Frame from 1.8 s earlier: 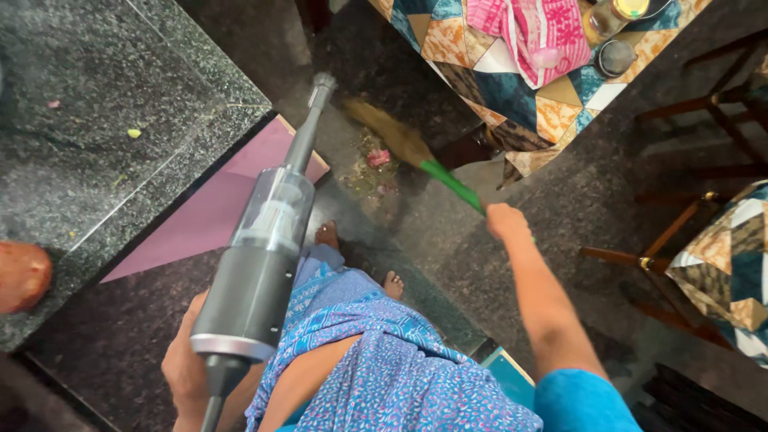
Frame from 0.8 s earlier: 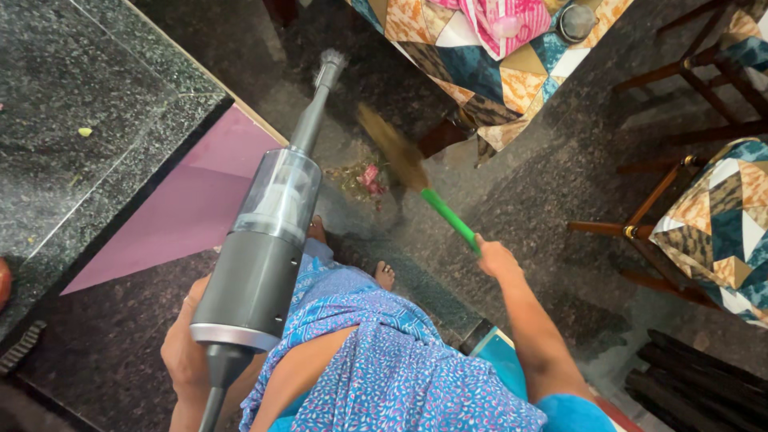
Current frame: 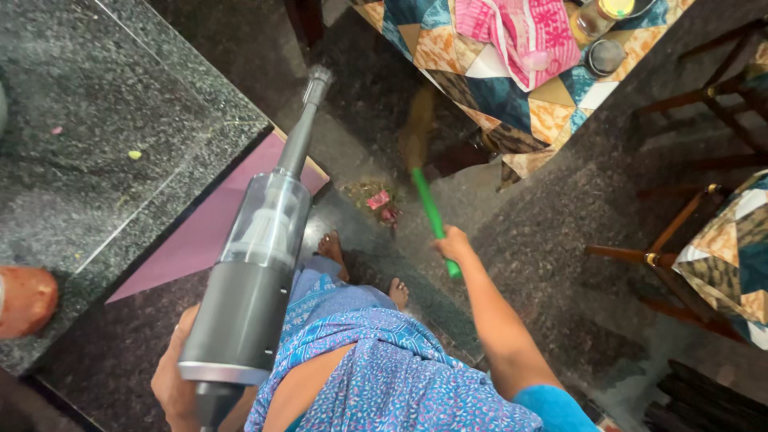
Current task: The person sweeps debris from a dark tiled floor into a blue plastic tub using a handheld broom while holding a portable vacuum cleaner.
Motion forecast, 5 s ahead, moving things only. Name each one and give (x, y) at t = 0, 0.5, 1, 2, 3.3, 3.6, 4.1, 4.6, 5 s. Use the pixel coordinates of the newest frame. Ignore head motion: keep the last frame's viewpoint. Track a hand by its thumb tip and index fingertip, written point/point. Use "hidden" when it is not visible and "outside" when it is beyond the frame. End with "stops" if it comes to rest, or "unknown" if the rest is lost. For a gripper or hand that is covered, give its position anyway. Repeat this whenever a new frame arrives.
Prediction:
grey handheld vacuum cleaner: (256, 264) (251, 258) (284, 294) (372, 294) (379, 221) (404, 232) (379, 264) (310, 279) (355, 305)
grass broom with green handle: (420, 180) (385, 194) (441, 218) (494, 274) (386, 123) (349, 75) (299, 85) (384, 172) (454, 190)
left hand: (246, 335)/(211, 304) (232, 330)/(199, 295) (273, 361)/(240, 335) (366, 363)/(337, 329) (403, 267)/(362, 252) (437, 282)/(394, 265) (416, 319)/(376, 299) (330, 333)/(295, 310) (397, 351)/(352, 348)
right hand: (434, 244)/(440, 235) (465, 242)/(446, 218) (487, 287)/(486, 266) (529, 395)/(540, 364) (456, 179)/(448, 164) (434, 141)/(424, 121) (372, 115)/(366, 105) (482, 165)/(454, 155) (618, 194)/(578, 167)

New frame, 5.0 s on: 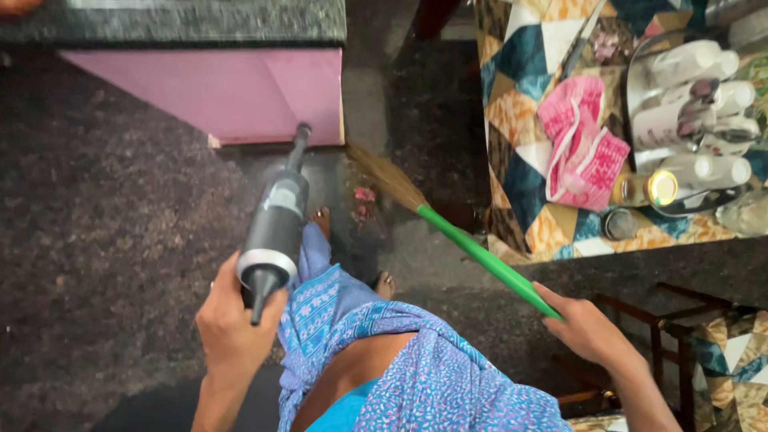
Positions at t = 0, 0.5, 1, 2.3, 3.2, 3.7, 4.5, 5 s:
grey handheld vacuum cleaner: (280, 220) (275, 320) (196, 357) (224, 420) (82, 378) (119, 276) (218, 303) (233, 288)
grass broom with green handle: (432, 216) (347, 274) (355, 276) (384, 306) (265, 246) (334, 281) (386, 230) (403, 346)
left hand: (280, 287)/(246, 251) (294, 381)/(262, 381) (223, 420)/(178, 412) outside outside (112, 344)/(74, 315) (186, 366)/(175, 322) (201, 333)/(199, 292)
right hand: (548, 319)/(536, 276) (423, 326)/(416, 309) (460, 353)/(447, 332) (479, 346)/(477, 330) (325, 311)/(331, 296) (385, 404)/(386, 379) (393, 308)/(399, 296) outside

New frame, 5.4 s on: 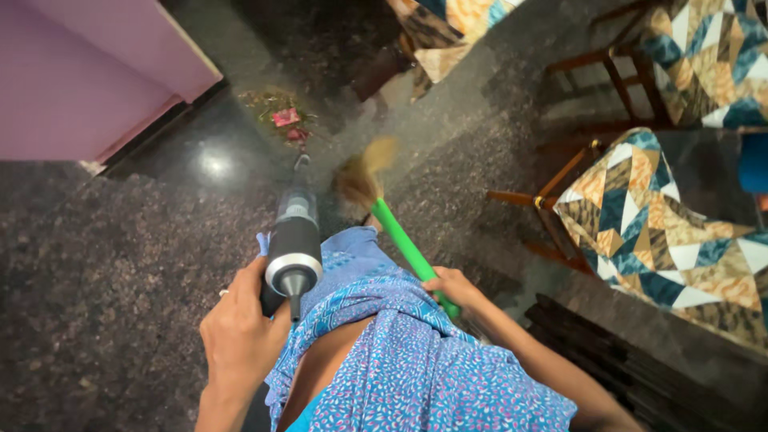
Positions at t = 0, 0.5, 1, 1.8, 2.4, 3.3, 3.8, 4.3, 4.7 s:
grey handheld vacuum cleaner: (295, 238) (398, 215) (464, 199) (480, 168) (515, 155) (661, 223) (712, 249) (751, 317) outside
grass broom with green handle: (384, 214) (522, 203) (475, 129) (435, 201) (458, 210) (530, 294) (544, 281) (626, 335) (669, 364)
left hand: (283, 295)/(263, 259) (391, 263)/(375, 227) (454, 250)/(447, 207) (449, 213)/(460, 169) (474, 176)/(499, 141) (641, 219)/(667, 202) (704, 230)/(726, 228) (749, 295)/(760, 295) outside
right hand: (424, 291)/(421, 285) (513, 238)/(514, 244) (486, 201)/(489, 191) (492, 293)/(483, 262) (454, 300)/(458, 285) (491, 324)/(482, 324) (505, 301)/(500, 304) (610, 335)/(595, 332) (652, 380)/(638, 374)

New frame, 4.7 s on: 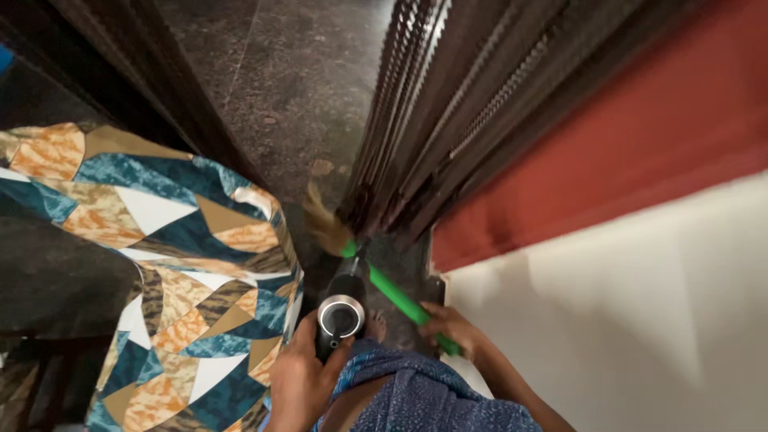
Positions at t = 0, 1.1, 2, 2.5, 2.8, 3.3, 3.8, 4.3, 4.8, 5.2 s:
grey handheld vacuum cleaner: (344, 300) (286, 122) outside outside outside outside outside outside outside outside
grass broom with green handle: (374, 274) (433, 38) outside outside outside outside outside outside outside outside
left hand: (350, 337)/(322, 309) (310, 135)/(296, 139) outside outside outside outside outside outside outside outside
right hand: (422, 330)/(414, 309) (456, 37)/(452, 41) outside outside outside outside outside outside outside outside

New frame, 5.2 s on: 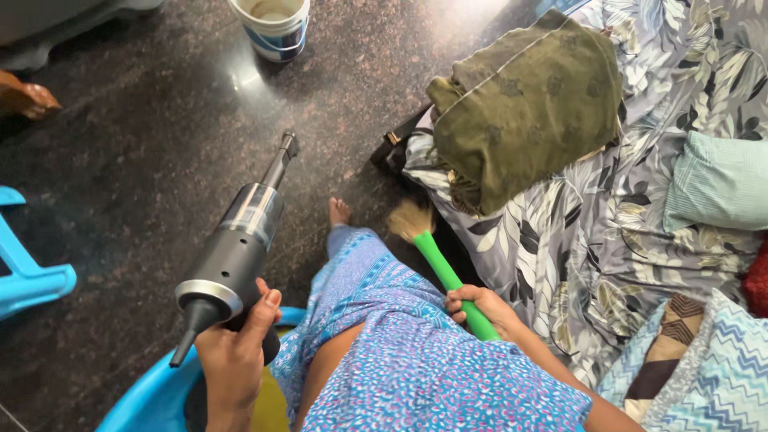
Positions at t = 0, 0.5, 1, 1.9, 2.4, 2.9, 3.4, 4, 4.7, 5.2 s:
grey handheld vacuum cleaner: (234, 250) (228, 93) (272, 9) (348, 59) (365, 92) (407, 133) (416, 146) (423, 163) (477, 203) (535, 225)
grass broom with green handle: (430, 250) (419, 174) (393, 191) (378, 204) (429, 330) (374, 255) (433, 386) (426, 237) (458, 376) outside
left hand: (271, 297)/(261, 288) (251, 150)/(241, 145) (256, 53)/(252, 49) (317, 100)/(319, 87) (333, 135)/(338, 118) (369, 174)/(369, 165) (379, 185)/(380, 172) (382, 205)/(386, 192) (432, 236)/(435, 224) (493, 243)/(495, 231)
right hand: (449, 292)/(450, 292) (410, 216)/(408, 218) (355, 257)/(370, 246) (330, 280)/(361, 274) (373, 357)/(375, 361) (329, 339)/(348, 330) (375, 424)/(387, 426) (394, 292)/(399, 285) (377, 410)/(398, 420) outside

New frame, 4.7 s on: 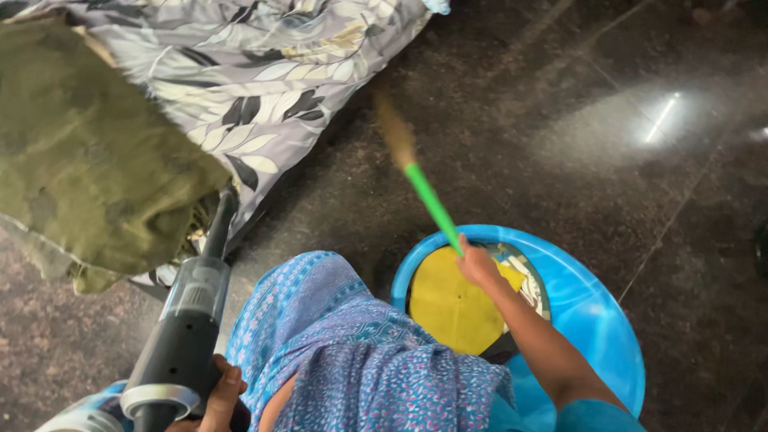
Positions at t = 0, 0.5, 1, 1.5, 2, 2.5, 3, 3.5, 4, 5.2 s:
grey handheld vacuum cleaner: (188, 326) (193, 240) (234, 65) outside outside outside outside outside outside outside
grass broom with green handle: (415, 175) (474, 176) (333, 205) (446, 113) (410, 85) outside (526, 80) (576, 75) (522, 122) (626, 161)
left hand: (243, 369)/(231, 362) (230, 294)/(218, 285) (251, 127)/(241, 111) outside outside outside outside outside outside outside
right hand: (459, 257)/(465, 231) (503, 243)/(506, 229) (380, 220)/(382, 223) (466, 179)/(472, 168) (464, 129)/(456, 114) (567, 50)/(571, 45) (562, 161)/(565, 144) (586, 157)/(597, 144) (495, 124)/(493, 133) (613, 152)/(608, 154)

